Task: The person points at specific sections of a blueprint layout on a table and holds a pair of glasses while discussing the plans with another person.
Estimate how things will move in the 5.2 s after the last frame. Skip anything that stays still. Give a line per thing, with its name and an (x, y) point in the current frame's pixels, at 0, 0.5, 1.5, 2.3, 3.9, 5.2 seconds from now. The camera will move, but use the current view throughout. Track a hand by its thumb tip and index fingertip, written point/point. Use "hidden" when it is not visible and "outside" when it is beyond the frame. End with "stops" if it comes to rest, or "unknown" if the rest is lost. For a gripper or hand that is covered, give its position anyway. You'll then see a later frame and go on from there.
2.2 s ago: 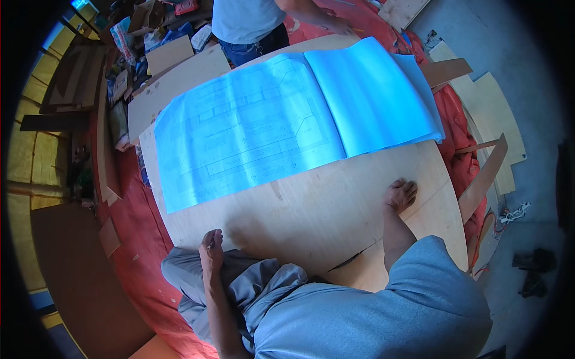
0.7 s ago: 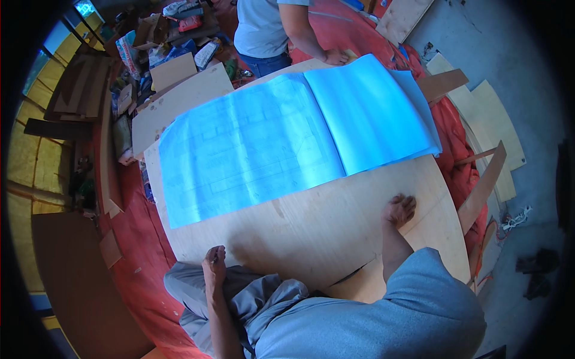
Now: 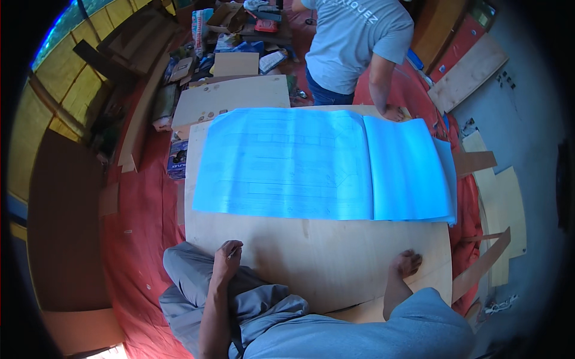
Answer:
left hand: (240, 248)/(240, 244) (239, 246)/(240, 243) (237, 239)/(239, 242) (244, 241)/(244, 239) (174, 252)/(177, 248) (166, 245)/(171, 243)
right hand: (412, 251)/(420, 255) (412, 250)/(420, 253) (413, 250)/(421, 253) (411, 249)/(419, 252) (189, 282)/(186, 259) (190, 300)/(173, 270)

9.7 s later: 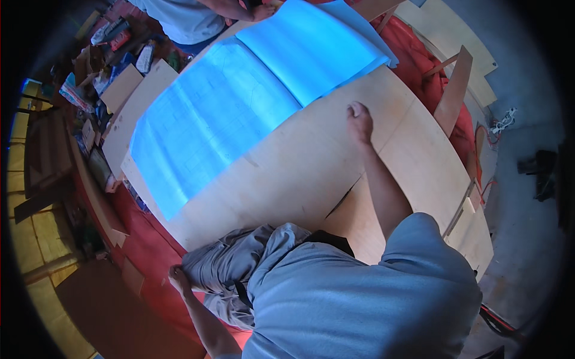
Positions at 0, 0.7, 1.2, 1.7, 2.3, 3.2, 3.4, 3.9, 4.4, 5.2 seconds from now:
dark pencil with metal end: hidden hidden hidden (151, 269) hidden (55, 261) (57, 253) (146, 193) (222, 211) (225, 213)
left hand: (176, 270)/(179, 268) (177, 269)/(177, 266) (170, 268)/(168, 267) (142, 241)/(157, 206) unknown
right hand: (346, 106)/(351, 102) (375, 115)/(389, 113) stops

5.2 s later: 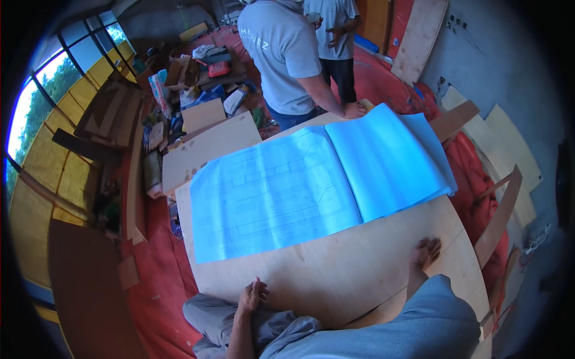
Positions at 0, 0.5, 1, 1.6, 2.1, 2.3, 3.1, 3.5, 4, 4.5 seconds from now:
dark pencil with metal end: (257, 285) (262, 289) (262, 277) (271, 282) (273, 280) (271, 283) (277, 283) stops
left hand: (256, 278)/(266, 287) (263, 284)/(266, 288) (268, 289)/(268, 289) (271, 293)/(267, 290) (271, 294)/(271, 288) (270, 294)/(269, 288) (270, 290)/(268, 287) stops

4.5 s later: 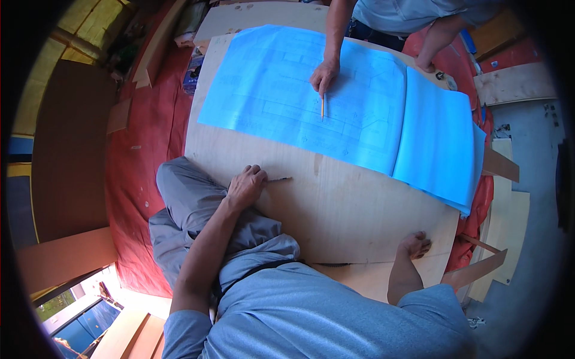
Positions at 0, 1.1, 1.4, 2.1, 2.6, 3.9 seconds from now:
dark pencil with metal end: (278, 180) (274, 173) (274, 170) (261, 177) (256, 184) (257, 188)

